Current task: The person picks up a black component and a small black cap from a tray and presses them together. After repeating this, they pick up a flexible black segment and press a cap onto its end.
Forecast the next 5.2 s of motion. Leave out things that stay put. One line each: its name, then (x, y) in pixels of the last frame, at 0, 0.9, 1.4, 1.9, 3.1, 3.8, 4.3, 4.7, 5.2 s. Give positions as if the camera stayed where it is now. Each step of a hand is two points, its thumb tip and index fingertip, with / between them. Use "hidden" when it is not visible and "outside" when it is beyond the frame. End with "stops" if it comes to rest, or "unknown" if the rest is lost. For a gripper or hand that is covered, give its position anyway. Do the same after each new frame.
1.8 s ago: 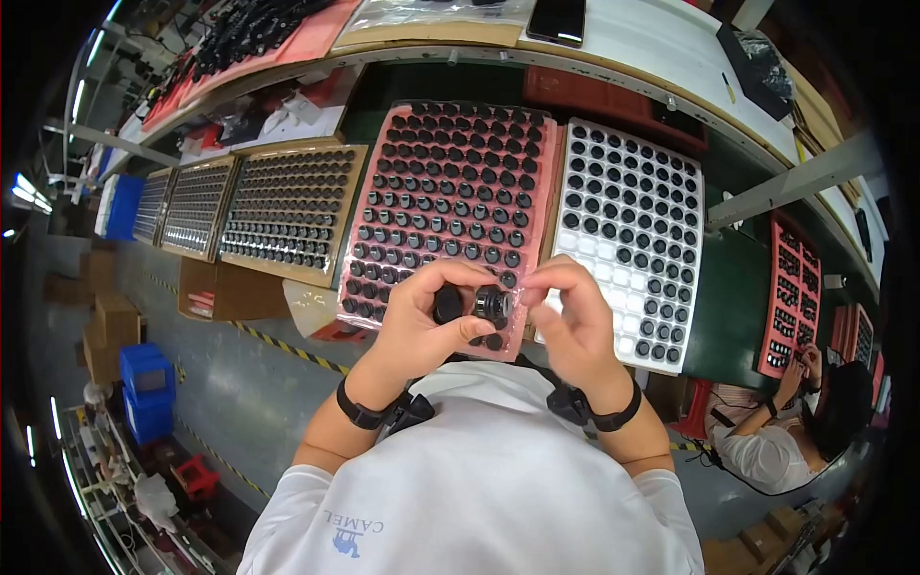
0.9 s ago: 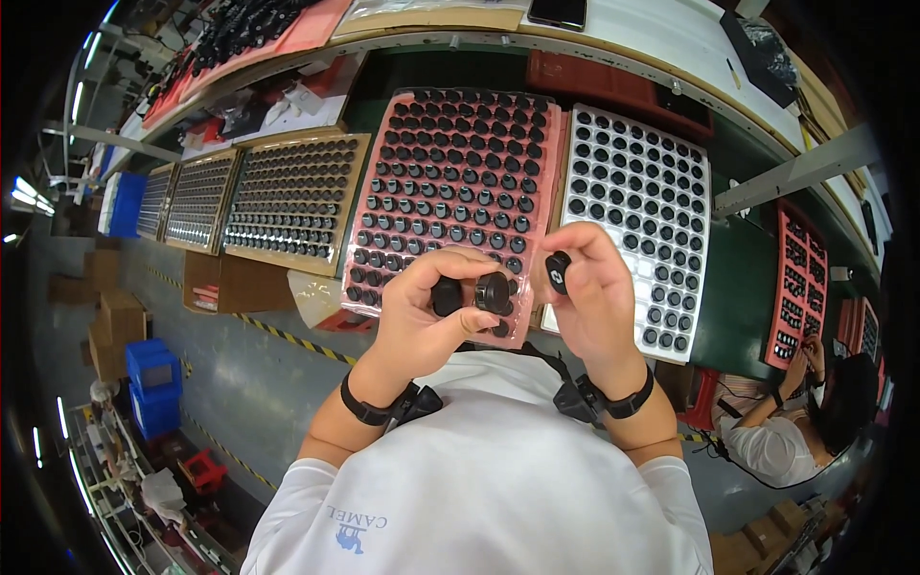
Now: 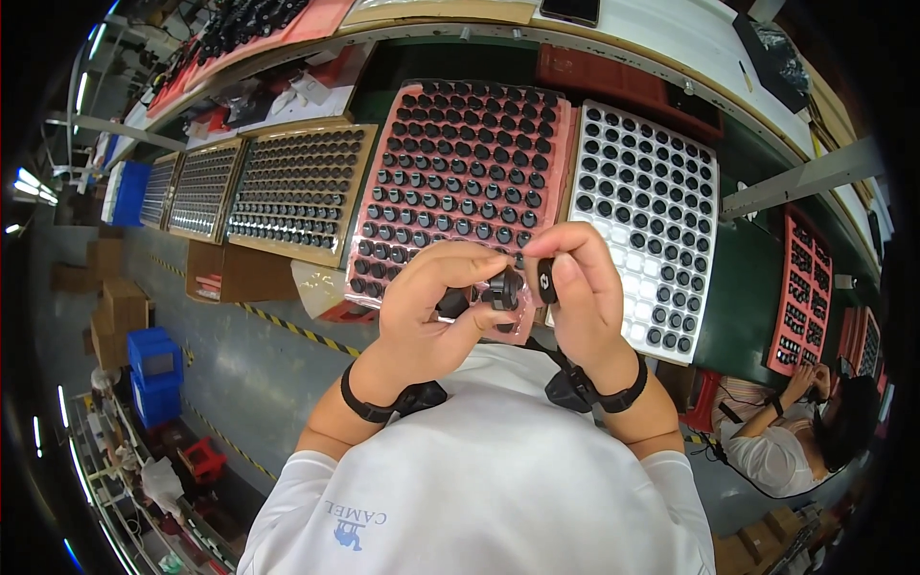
round black component: (503, 289) (500, 279) (477, 265) (395, 186) hidden hidden hidden hidden hidden
round black component: (451, 302) (449, 293) (433, 276) (361, 196) hidden hidden hidden hidden hidden
left hand: (508, 313)/(495, 266) (507, 308)/(494, 257) (482, 293)/(473, 243) (389, 193)/(388, 178) (429, 94)/(422, 98) (345, 67)/(349, 50) (317, 26)/(323, 15) (328, 7)/outside (285, 38)/(287, 23)
right hand: (544, 272)/(526, 246) (545, 266)/(524, 234) (494, 287)/(495, 250) (477, 245)/(470, 216) (511, 312)/(512, 297) (508, 314)/(510, 302) (522, 353)/(524, 346) (520, 333)/(525, 326) (605, 350)/(607, 347)

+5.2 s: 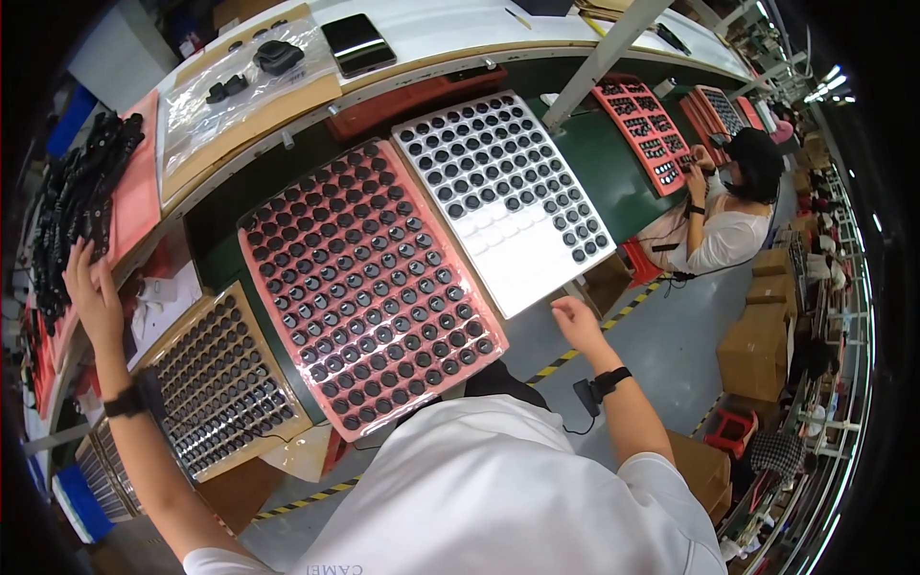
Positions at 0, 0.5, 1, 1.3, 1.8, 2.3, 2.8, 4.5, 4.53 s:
round black component with yellow mark: hidden hidden hidden hidden hidden (636, 220) (636, 220) (694, 197) (694, 197)
left hand: (97, 262)/(89, 243) (284, 470)/(273, 448) (473, 424)/(475, 416) (504, 419)/(508, 412) (505, 399)/(510, 395) (517, 333)/(521, 334) (499, 352)/(505, 355) (501, 375)/(504, 375) (501, 374)/(504, 375)
right hand: (556, 312)/(555, 309) (599, 232)/(597, 226) (576, 231)/(569, 222) (575, 228)/(569, 217) (563, 234)/(557, 221) (587, 269)/(577, 251) (588, 260)/(578, 249) (700, 206)/(691, 182) (700, 207)/(692, 183)

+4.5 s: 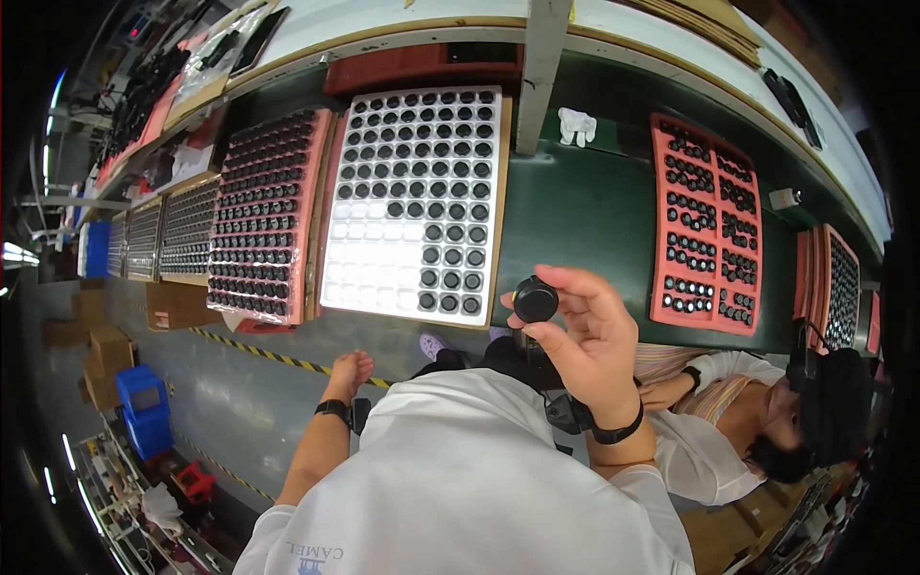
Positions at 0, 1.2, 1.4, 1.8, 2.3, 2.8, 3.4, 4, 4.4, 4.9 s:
round black component with yellow mark: (535, 299) (397, 360) (396, 367) (396, 369) (396, 366) (410, 354) (289, 351) (226, 401) (228, 409) (214, 402)
left hand: (357, 351)/(364, 355) (360, 357)/(398, 338) (363, 369)/(399, 345) (371, 376)/(402, 349) (384, 384)/(407, 344) (395, 374)/(420, 328) (284, 368)/(283, 324) (220, 414)/(221, 382) (221, 411)/(226, 397) (207, 406)/(210, 393)
right hand: (531, 324)/(540, 268) (402, 395)/(387, 332) (399, 402)/(385, 336) (398, 402)/(380, 342) (400, 391)/(388, 342) (415, 378)/(405, 329) (429, 319)/(417, 305) (356, 378)/(346, 369) (298, 416)/(296, 403) (296, 400)/(294, 390)

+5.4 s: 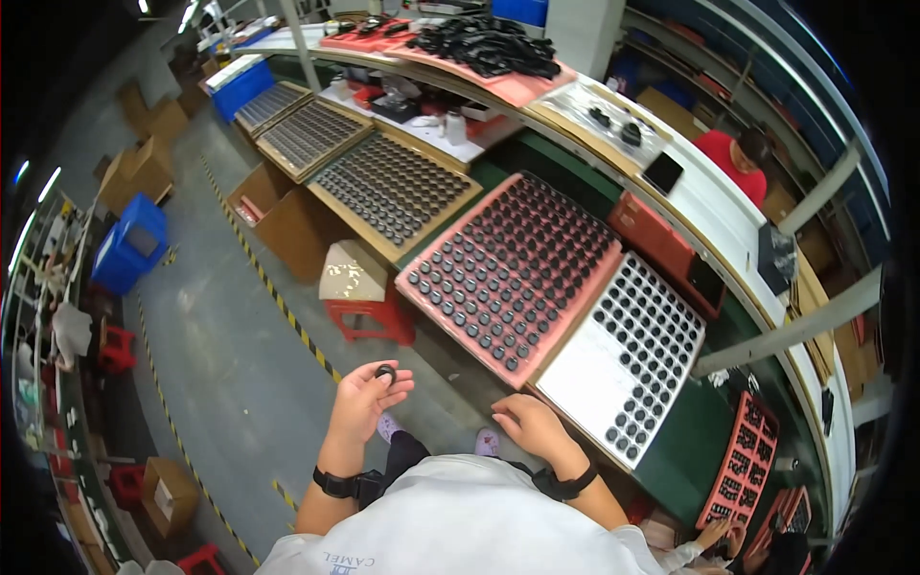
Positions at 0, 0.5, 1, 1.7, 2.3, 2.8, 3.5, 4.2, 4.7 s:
round black component with yellow mark: (385, 374) (290, 351) (360, 318) (557, 323) (567, 340) (579, 346) (708, 397) (710, 413) (710, 409)
left hand: (384, 373)/(392, 363) (286, 344)/(298, 339) (355, 312)/(371, 306) (552, 312)/(560, 305) (564, 329)/(567, 321) (575, 338)/(579, 330) (714, 406)/(705, 380) (709, 432)/(703, 395) (705, 425)/(708, 393)
right hand: (500, 419)/(498, 410) (374, 364)/(377, 355) (546, 341)/(550, 334) (875, 329)/(875, 325) unknown

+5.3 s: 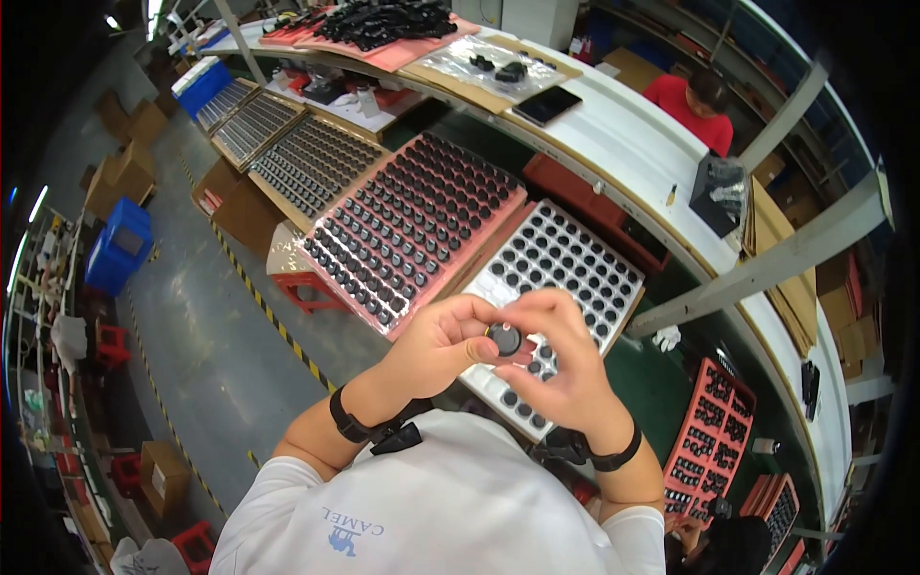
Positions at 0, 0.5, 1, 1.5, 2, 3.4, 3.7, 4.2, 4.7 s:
round black component with yellow mark: (503, 339) (471, 214) (573, 92) (577, 99) hidden hidden hidden hidden hidden
white tray of black caps: (558, 299) (558, 299) (558, 299) (558, 299) (558, 299) (540, 317) (541, 322) (546, 324) (550, 321)
left hand: (491, 347)/(507, 319) (355, 256)/(376, 260) (248, 326)/(256, 333) (248, 411)/(253, 420) (283, 364)/(289, 372) (489, 374)/(494, 381) (483, 381)/(482, 387) (476, 378)/(479, 384) (465, 374)/(469, 379)
right hand: (509, 354)/(507, 313) (477, 231)/(470, 201) (564, 97)/(571, 91) (581, 100)/(585, 101) (584, 97)/(583, 96) (562, 440)/(577, 432) (582, 439)/(593, 430) (588, 396)/(593, 389) (554, 389)/(562, 379)

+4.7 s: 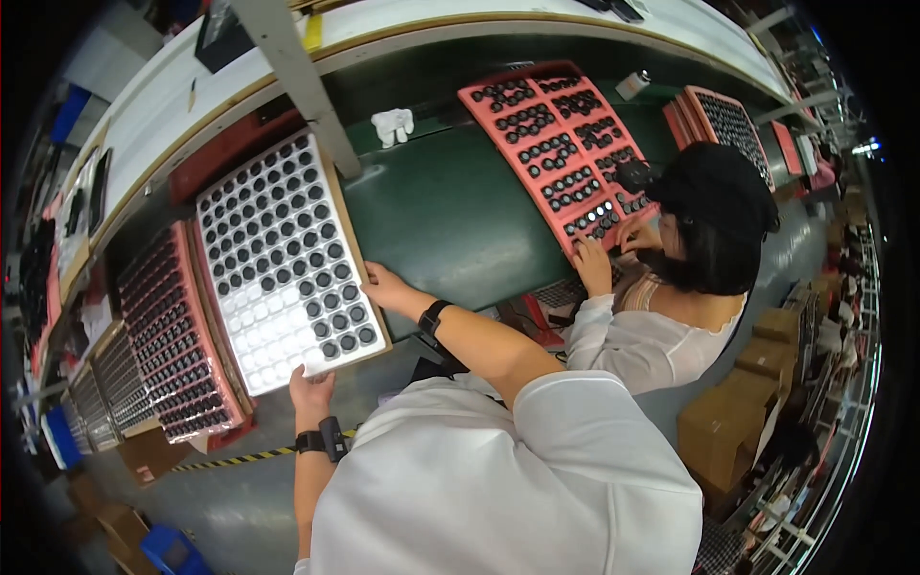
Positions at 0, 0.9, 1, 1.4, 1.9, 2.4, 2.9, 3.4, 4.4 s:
white tray of black caps: (280, 262) (271, 278) (274, 282) (269, 289) (262, 278) (264, 276) (272, 279) (289, 302) (314, 336)
left hand: (302, 365)/(312, 359) (290, 381)/(297, 381) (288, 385)/(295, 385) (288, 388)/(297, 389) (291, 388)/(299, 388) (295, 374)/(302, 367) (304, 360)/(307, 351) (334, 387)/(335, 374) (352, 433)/(361, 415)
right hand: (359, 287)/(359, 266) (480, 262)/(487, 271) (479, 264)/(488, 273) (477, 267)/(489, 275) (477, 265)/(484, 271) (375, 299)/(373, 286) (367, 297)/(367, 278) (389, 270)/(387, 249) (301, 192)/(316, 184)

